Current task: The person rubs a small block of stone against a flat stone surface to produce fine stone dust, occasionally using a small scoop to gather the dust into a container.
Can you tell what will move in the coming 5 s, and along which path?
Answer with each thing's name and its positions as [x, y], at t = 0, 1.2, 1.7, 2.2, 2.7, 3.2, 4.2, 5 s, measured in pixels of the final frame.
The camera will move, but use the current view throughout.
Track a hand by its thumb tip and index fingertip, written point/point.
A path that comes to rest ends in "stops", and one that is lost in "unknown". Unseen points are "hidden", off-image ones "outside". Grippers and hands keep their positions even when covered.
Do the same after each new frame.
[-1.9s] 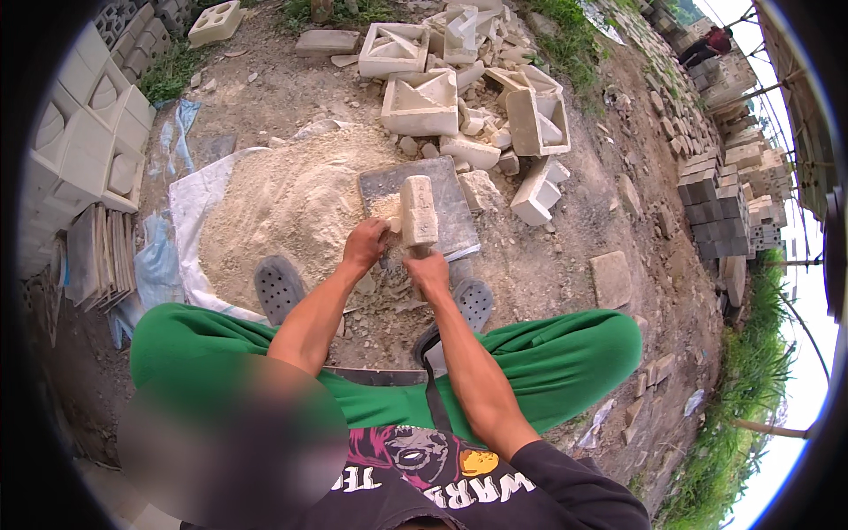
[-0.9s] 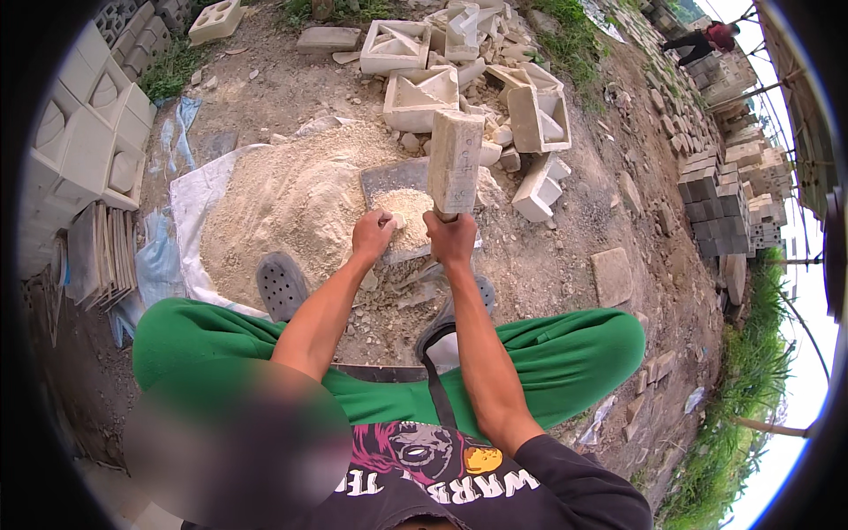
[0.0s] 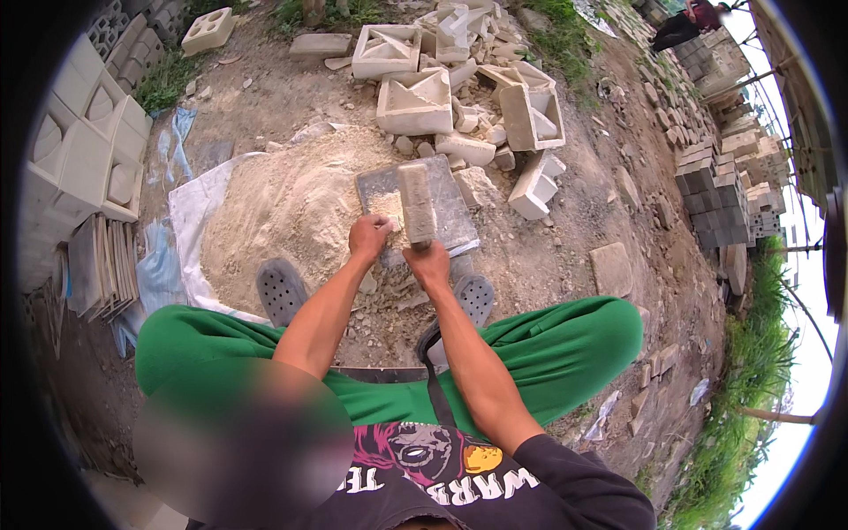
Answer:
wooden block-headed mallet: [417, 208] [420, 203] [432, 182] [431, 170] [425, 186] [410, 206] [402, 213] [428, 221]
left hand: [391, 224]/[387, 222] [390, 224]/[384, 220] [390, 224]/[384, 222] [388, 225]/[381, 222] [389, 225]/[381, 222] [387, 223]/[381, 220] [385, 223]/[376, 213] [379, 233]/[367, 219]
right hand: [408, 247]/[419, 242] [405, 244]/[415, 242] [412, 231]/[421, 229] [414, 224]/[424, 223] [413, 236]/[424, 237] [407, 252]/[420, 249] [399, 256]/[410, 255] [401, 254]/[400, 259]

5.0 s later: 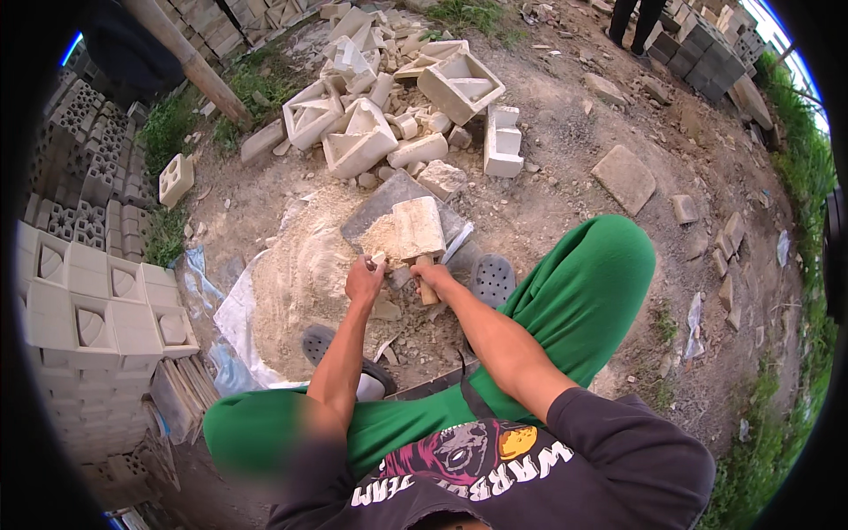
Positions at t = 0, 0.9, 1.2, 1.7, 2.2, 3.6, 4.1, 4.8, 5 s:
wooden block-headed mallet: [419, 232] [405, 231] [396, 231] [398, 236] [389, 194] [392, 229] [379, 181] [379, 197] [394, 239]
left hand: [384, 265]/[369, 258] [387, 258]/[382, 263] stops
right hand: [410, 272]/[413, 277] [415, 268]/[428, 259] [399, 268]/[417, 267] [411, 272]/[421, 264] [391, 250]/[398, 241] [401, 264]/[410, 256] [382, 235]/[393, 236] [385, 248]/[396, 246] [405, 277]/[416, 267]

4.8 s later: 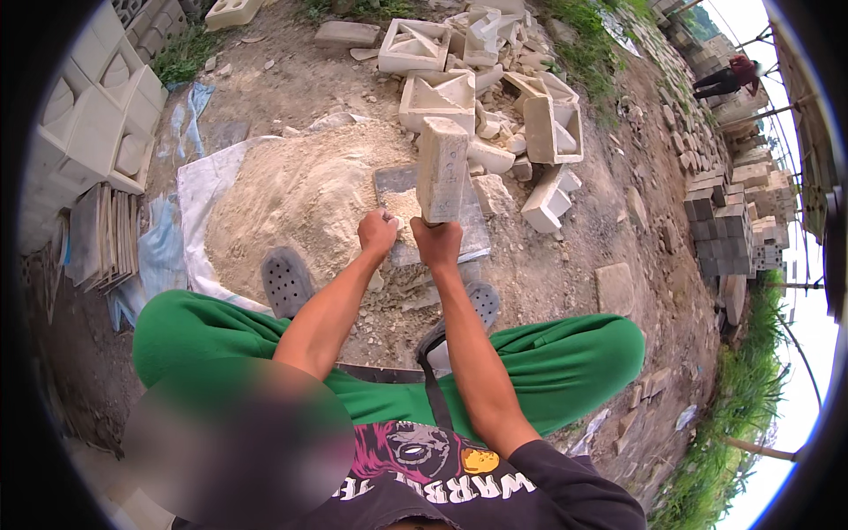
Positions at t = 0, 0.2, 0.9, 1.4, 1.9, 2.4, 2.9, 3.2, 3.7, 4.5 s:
wooden block-headed mallet: [441, 174] [418, 215] [418, 211] [416, 208] [463, 163] [447, 174] [424, 200] [443, 163] [430, 194] [436, 172]
right hand: [415, 222]/[423, 226] [406, 256]/[419, 253] [408, 253]/[418, 249] [410, 244]/[419, 247] [423, 213]/[429, 216] [423, 223]/[431, 227] [413, 248]/[426, 247] [421, 216]/[433, 216] [420, 243]/[430, 241] [417, 224]/[429, 221]

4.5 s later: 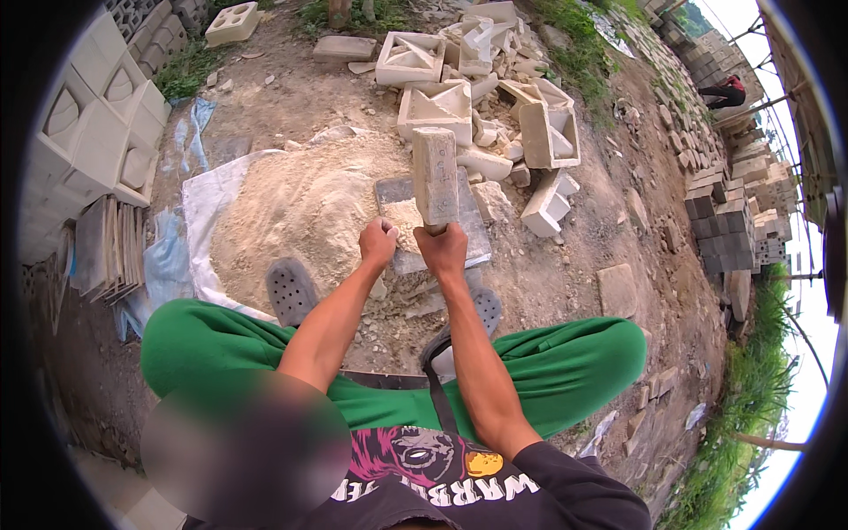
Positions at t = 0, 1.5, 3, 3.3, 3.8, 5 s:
wooden block-headed mallet: [435, 180] [413, 225] [447, 190] [419, 220] [434, 197] [440, 207]
right hand: [418, 231]/[430, 229] [410, 269]/[422, 266] [429, 239]/[440, 237] [413, 260]/[425, 256] [418, 243]/[430, 241] [427, 253]/[435, 259]

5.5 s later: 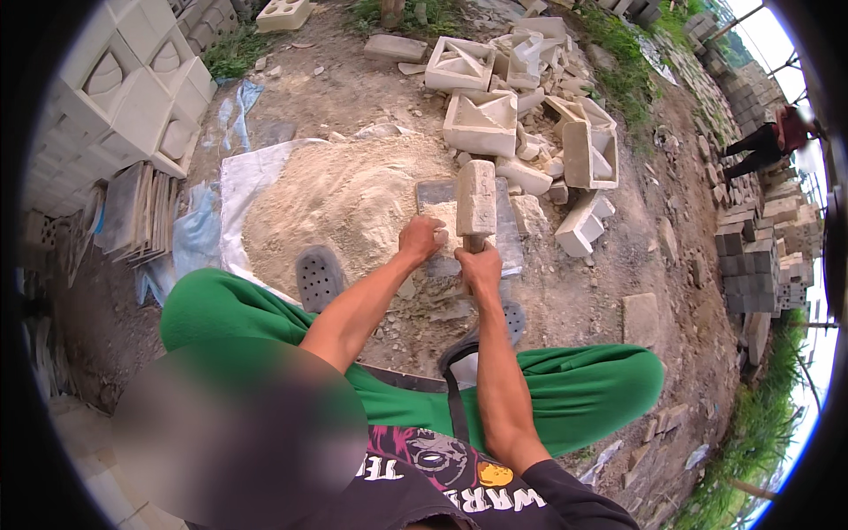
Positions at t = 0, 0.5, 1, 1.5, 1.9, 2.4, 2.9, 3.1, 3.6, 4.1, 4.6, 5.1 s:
wooden block-headed mallet: [476, 203] [447, 227] [464, 215] [479, 197] [482, 212] [462, 228] [487, 197] [450, 229] [475, 209] [472, 196] [464, 213] [456, 222]
right hand: [459, 250]/[470, 249] [449, 267]/[460, 261] [449, 259]/[459, 257] [461, 243]/[474, 239] [464, 255]/[476, 252] [451, 267]/[465, 264] [462, 243]/[474, 243] [451, 270]/[461, 266] [457, 255]/[467, 253] [457, 244]/[468, 243] [452, 260]/[465, 258] [450, 270]/[463, 269]

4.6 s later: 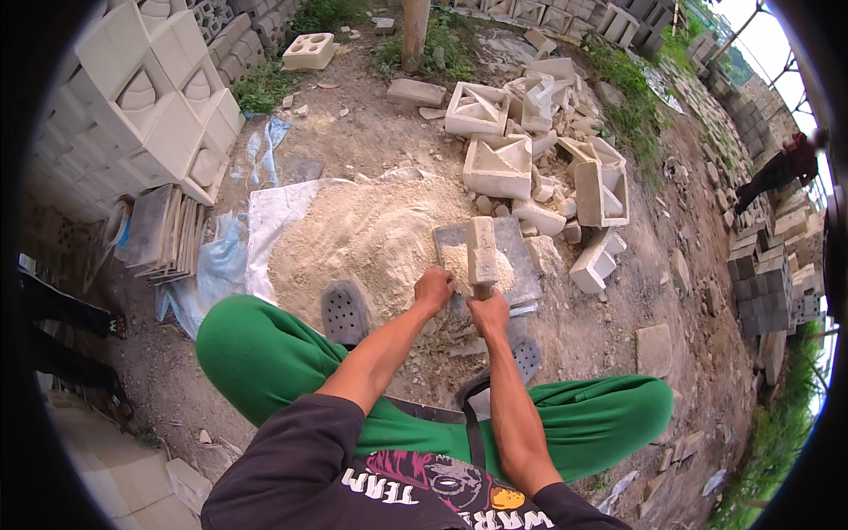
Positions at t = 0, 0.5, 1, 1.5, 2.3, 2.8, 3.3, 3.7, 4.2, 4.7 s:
wooden block-headed mallet: [482, 254] [475, 263] [478, 270] [489, 258] [494, 249] [506, 236] [489, 250] [470, 266] [514, 229] [493, 247]
left hand: [456, 281]/[453, 280] [454, 282]/[453, 281] [455, 281]/[452, 278] [455, 282]/[452, 279] [454, 277]/[455, 270] [458, 278]/[455, 276] [448, 275]/[445, 274] stops
right hand: [471, 298]/[483, 297] [469, 308]/[481, 308] [472, 305]/[481, 307] [472, 299]/[484, 299] [478, 292]/[488, 290] [482, 282]/[495, 283] [475, 297]/[486, 296] [468, 311]/[479, 312] [485, 277]/[495, 279] [476, 293]/[487, 293]

